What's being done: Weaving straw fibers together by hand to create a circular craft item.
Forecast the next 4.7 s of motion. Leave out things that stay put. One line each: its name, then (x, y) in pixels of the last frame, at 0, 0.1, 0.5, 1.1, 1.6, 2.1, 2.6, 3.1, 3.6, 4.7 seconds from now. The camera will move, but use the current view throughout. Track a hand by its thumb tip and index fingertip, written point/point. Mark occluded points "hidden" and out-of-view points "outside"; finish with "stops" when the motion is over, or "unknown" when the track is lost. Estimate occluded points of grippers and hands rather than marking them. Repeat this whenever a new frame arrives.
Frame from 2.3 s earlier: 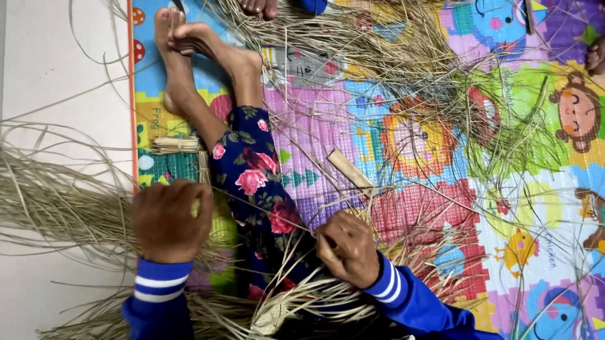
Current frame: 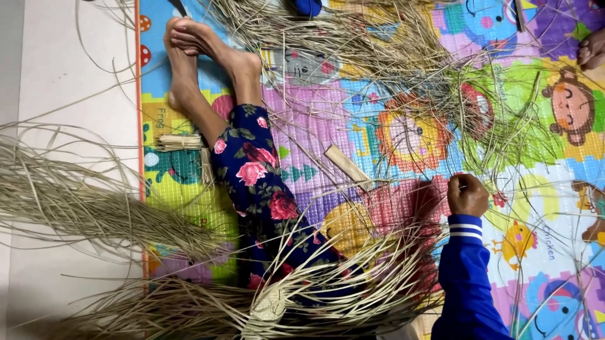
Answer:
long thin straw strand: hidden hidden hidden (294, 216) (319, 217) (321, 215) (322, 215) (332, 238) (282, 221) (299, 239)
right hand: (458, 179)/(457, 179) (465, 179)/(463, 179) (434, 156)/(432, 160) (283, 238)/(284, 236) (381, 200)/(383, 198) (341, 204)/(340, 201) (311, 232)/(311, 227) (362, 191)/(361, 194) (489, 164)/(479, 186) (305, 234)/(300, 230)

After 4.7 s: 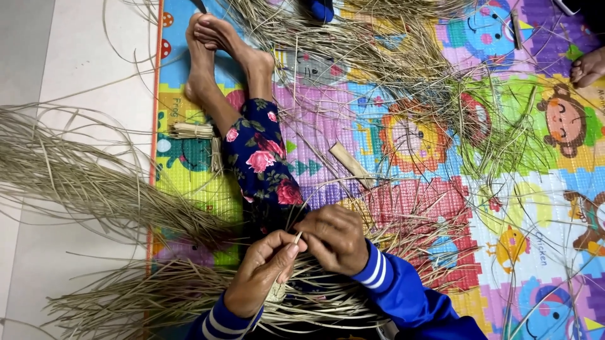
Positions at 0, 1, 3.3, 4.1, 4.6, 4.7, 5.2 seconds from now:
long thin straw strand: (298, 237) hidden (167, 100) (271, 210) (249, 209) (249, 209) (260, 211)
left hand: (292, 248)/(304, 250) (4, 305)/(20, 298) (62, 253)/(50, 230) (267, 214)/(276, 213) (247, 217)/(255, 214) (246, 215)/(253, 213) (248, 212)/(256, 209)
right hand: (304, 232)/(300, 228) (404, 172)/(403, 173) (396, 150)/(392, 164) (299, 217)/(297, 218) (310, 215)/(304, 214) (312, 217)/(304, 215) (308, 220)/(299, 221)

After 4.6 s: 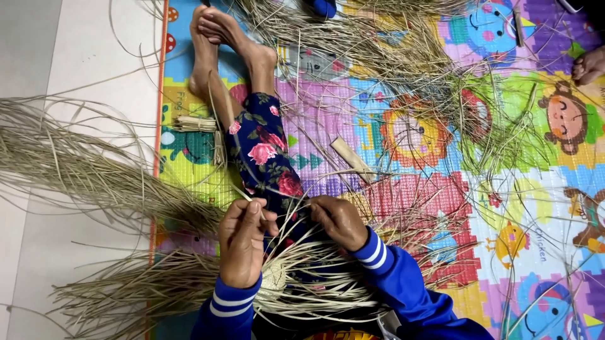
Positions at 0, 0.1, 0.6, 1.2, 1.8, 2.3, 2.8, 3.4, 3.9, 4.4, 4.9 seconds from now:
long thin straw strand: (255, 200) (255, 201) (265, 204) (270, 199) (282, 208) (272, 209) (263, 196) (325, 208) (343, 186) (334, 192) (292, 222)
left hand: (254, 207)/(261, 205) (252, 206)/(259, 204) (254, 204)/(261, 201) (263, 201)/(271, 196) (256, 198)/(263, 195) (195, 197)/(211, 201) (39, 239)/(62, 252) (221, 245)/(226, 247) (304, 228)/(304, 219) (312, 234)/(312, 223) (259, 240)/(253, 242)
right hand: (314, 208)/(308, 207) (316, 211)/(308, 208) (312, 213)/(304, 214) (310, 213)/(297, 215) (321, 224)/(315, 236) (345, 208)/(339, 212) (402, 175)/(399, 175) (516, 158)/(519, 148) (314, 214)/(310, 203) (317, 231)/(322, 226) (329, 214)/(338, 217)

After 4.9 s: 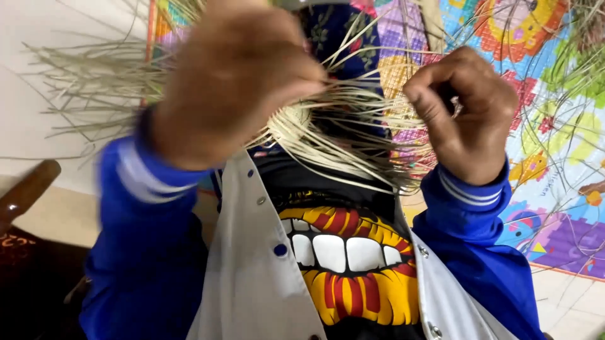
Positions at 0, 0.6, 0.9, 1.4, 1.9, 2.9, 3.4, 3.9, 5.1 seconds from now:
round woven straw piece with loose ends: (289, 123) (282, 122) (286, 118) (281, 117) (284, 116) (275, 125) (272, 124) (270, 128) (275, 98)
long thin straw strand: (364, 76) (322, 61) (334, 59) hidden hidden hidden hidden hidden hidden
left hand: (320, 82)/(305, 82) (200, 121)/(200, 113) (263, 116)/(264, 109) (264, 111)/(260, 108) (273, 115)/(274, 113) (268, 121)/(268, 121) (268, 125)/(266, 124) (268, 122)/(271, 126) unknown
right hand: (407, 84)/(416, 93) (295, 116)/(300, 115) (296, 110)/(301, 108) (291, 110)/(298, 108) (293, 103)/(299, 103) (281, 113)/(275, 114) (271, 121)/(272, 122) (267, 125)/(272, 123) (275, 115)/(278, 112)

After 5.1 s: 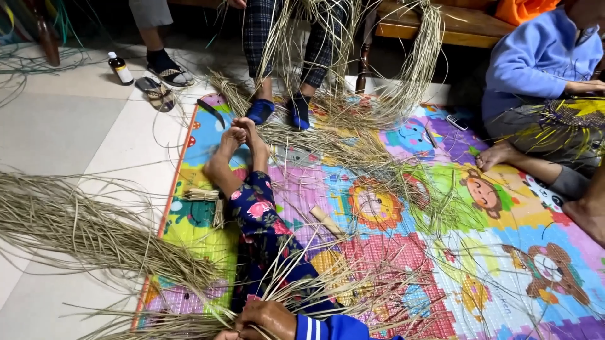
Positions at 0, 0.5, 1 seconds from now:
round woven straw piece with loose ends: (241, 324) (238, 317) outside
right hand: (241, 334)/(244, 331) (245, 330)/(251, 330) outside

